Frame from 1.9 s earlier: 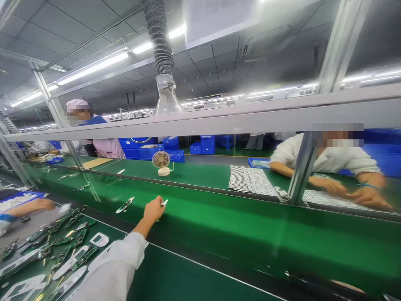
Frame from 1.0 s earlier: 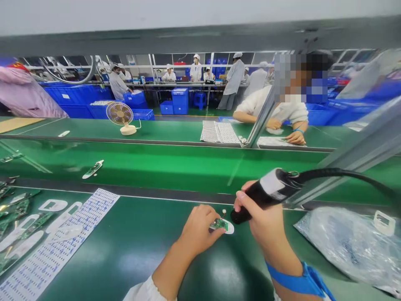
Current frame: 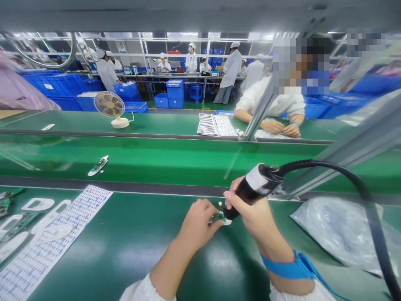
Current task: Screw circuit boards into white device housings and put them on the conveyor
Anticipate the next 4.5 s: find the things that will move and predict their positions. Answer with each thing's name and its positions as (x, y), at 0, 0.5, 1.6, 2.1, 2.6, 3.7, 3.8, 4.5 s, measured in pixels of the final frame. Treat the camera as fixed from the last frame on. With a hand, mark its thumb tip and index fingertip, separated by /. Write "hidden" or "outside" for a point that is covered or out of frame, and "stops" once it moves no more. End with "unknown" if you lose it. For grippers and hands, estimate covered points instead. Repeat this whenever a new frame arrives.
black electric screwdriver: (252, 189) (280, 183) (310, 183) (311, 183) (308, 184) (277, 186) (276, 186) (259, 186)
white housing with circuit board: (219, 217) (233, 218) (255, 161) (255, 161) (255, 161) (255, 161) (255, 161) hidden
white housing with circuit board: (98, 166) (98, 166) (98, 166) (98, 166) (143, 166) (228, 215) stops
left hand: (221, 221)/(218, 216) (218, 220)/(218, 217) (245, 209)/(247, 208) (242, 207)/(244, 204) (141, 159)/(140, 162) (220, 215)/(220, 211) stops
right hand: (225, 190)/(233, 195) (258, 178)/(259, 176) (286, 174)/(286, 176) (289, 174)/(290, 176) (292, 173)/(290, 178) (245, 183)/(249, 182) (244, 183)/(248, 182) (229, 186)/(238, 190)

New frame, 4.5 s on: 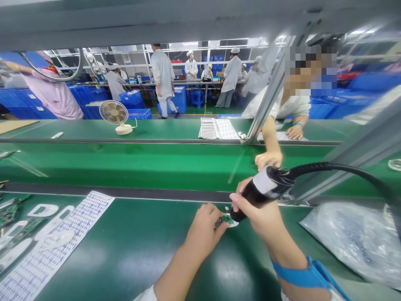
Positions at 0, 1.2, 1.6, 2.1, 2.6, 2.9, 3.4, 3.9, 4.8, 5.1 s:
black electric screwdriver: (262, 191) (273, 228) (261, 230) (254, 232) (260, 229) (265, 228) (265, 227) (264, 228) (203, 246) (203, 246)
white housing with circuit board: (226, 220) (210, 255) (212, 252) (230, 256) (280, 248) (310, 247) (335, 242) (348, 247) (208, 213) hidden
left hand: (225, 223)/(225, 220) (203, 224)/(203, 212) (203, 221)/(205, 217) (203, 220)/(207, 217) (201, 219)/(205, 219) (201, 220)/(203, 219) (201, 220)/(200, 218) (202, 216)/(198, 213) (180, 198)/(177, 193) (205, 217)/(203, 209)
right hand: (231, 191)/(240, 195) (278, 194)/(266, 205) (259, 199)/(253, 211) (252, 199)/(245, 213) (251, 197)/(244, 211) (251, 196)/(245, 211) (247, 196)/(243, 210) (246, 197)/(240, 211) (202, 238)/(206, 254) (218, 227)/(217, 223)

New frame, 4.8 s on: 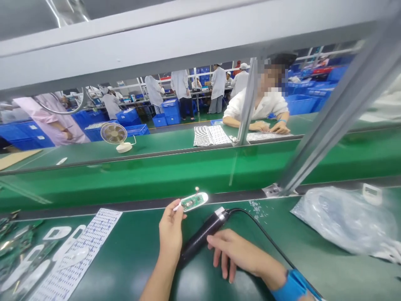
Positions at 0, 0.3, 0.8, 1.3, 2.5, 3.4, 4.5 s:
black electric screwdriver: (200, 237) (200, 237) hidden hidden hidden (213, 229) (308, 211)
white housing with circuit board: (192, 201) (214, 216) (214, 221) (215, 226) (214, 228) (193, 165) (228, 161)
left hand: (181, 204)/(179, 200) (204, 217)/(203, 211) (209, 220)/(206, 213) (210, 224)/(208, 218) (209, 227)/(211, 222) (189, 160)/(188, 162) (237, 221)/(240, 211)
right hand: (205, 236)/(210, 251) (216, 224)/(215, 221) (217, 225)/(215, 219) (217, 227)/(214, 222) (218, 227)/(211, 225) (211, 230)/(210, 232) (271, 196)/(258, 197)

